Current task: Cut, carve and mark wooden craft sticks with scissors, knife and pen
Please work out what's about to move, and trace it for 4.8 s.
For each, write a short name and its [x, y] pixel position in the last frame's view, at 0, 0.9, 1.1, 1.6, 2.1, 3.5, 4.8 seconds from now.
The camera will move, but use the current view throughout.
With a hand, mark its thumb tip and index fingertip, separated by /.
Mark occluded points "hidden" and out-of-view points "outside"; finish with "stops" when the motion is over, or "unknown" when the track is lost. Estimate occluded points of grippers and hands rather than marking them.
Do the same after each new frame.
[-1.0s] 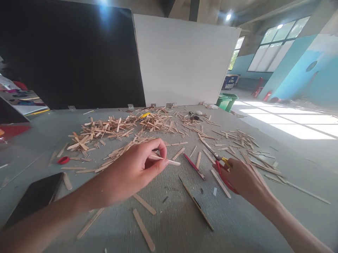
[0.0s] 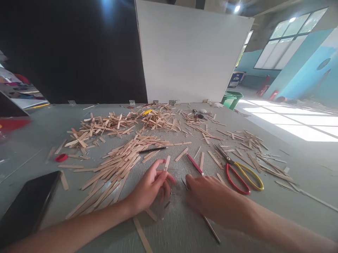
notched wooden craft stick: [166, 169] [165, 162] [165, 162] [166, 165] [167, 166] [166, 167] [168, 161]
slim metal craft knife: [203, 216] [183, 169] [183, 170] [186, 181] [182, 179] [182, 180] [182, 175]
left hand: [174, 168]/[170, 164] [170, 166]/[171, 177] [168, 166]/[170, 178] [169, 172]/[161, 188] [167, 172]/[160, 188] [165, 173]/[159, 187] [169, 168]/[172, 176]
right hand: [191, 190]/[196, 198] [186, 173]/[178, 159] [187, 175]/[178, 162] [184, 181]/[174, 170] [184, 182]/[174, 169] [179, 182]/[169, 172] [184, 177]/[176, 166]

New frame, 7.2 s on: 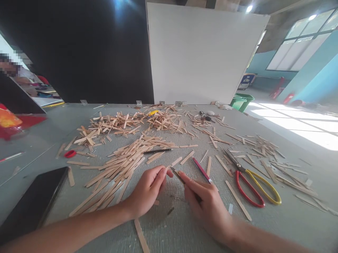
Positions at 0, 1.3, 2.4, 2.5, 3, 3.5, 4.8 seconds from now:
notched wooden craft stick: [171, 167] [169, 168] [178, 182] [178, 182] [177, 180] [177, 179] [175, 182]
slim metal craft knife: [189, 186] [198, 179] [194, 182] [194, 182] [197, 180] [196, 178] [194, 182]
left hand: [169, 167]/[171, 180] [167, 169]/[162, 186] [172, 181]/[175, 187] [171, 181]/[176, 188] [169, 180]/[171, 189] [173, 181]/[176, 183] [170, 178]/[173, 184]
right hand: [188, 186]/[176, 173] [189, 176]/[185, 167] [186, 180]/[197, 194] [186, 181]/[198, 194] [188, 178]/[197, 192] [187, 177]/[198, 190] [187, 181]/[198, 195]

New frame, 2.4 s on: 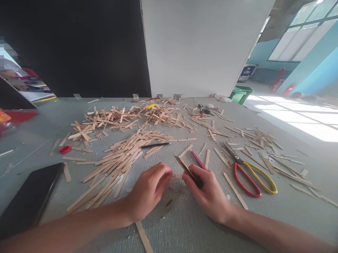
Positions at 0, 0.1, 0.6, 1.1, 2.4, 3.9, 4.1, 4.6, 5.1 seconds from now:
notched wooden craft stick: [176, 176] [176, 176] [175, 174] [174, 172] [173, 175] [167, 158] stops
slim metal craft knife: [191, 175] [191, 175] [194, 173] [193, 171] [191, 175] [190, 179] [189, 180] [188, 179] [186, 180]
left hand: [170, 175]/[172, 180] [169, 175]/[173, 182] [167, 174]/[168, 183] [170, 175]/[173, 176] [167, 171]/[170, 178] [165, 167]/[166, 174] [165, 167]/[166, 174] stops
right hand: [183, 174]/[195, 186] [183, 174]/[195, 187] [185, 171]/[194, 184] [185, 170]/[195, 183] [184, 174]/[195, 187] [188, 178]/[178, 166] [186, 180]/[177, 165] [187, 179]/[177, 166] [187, 182]/[175, 170]

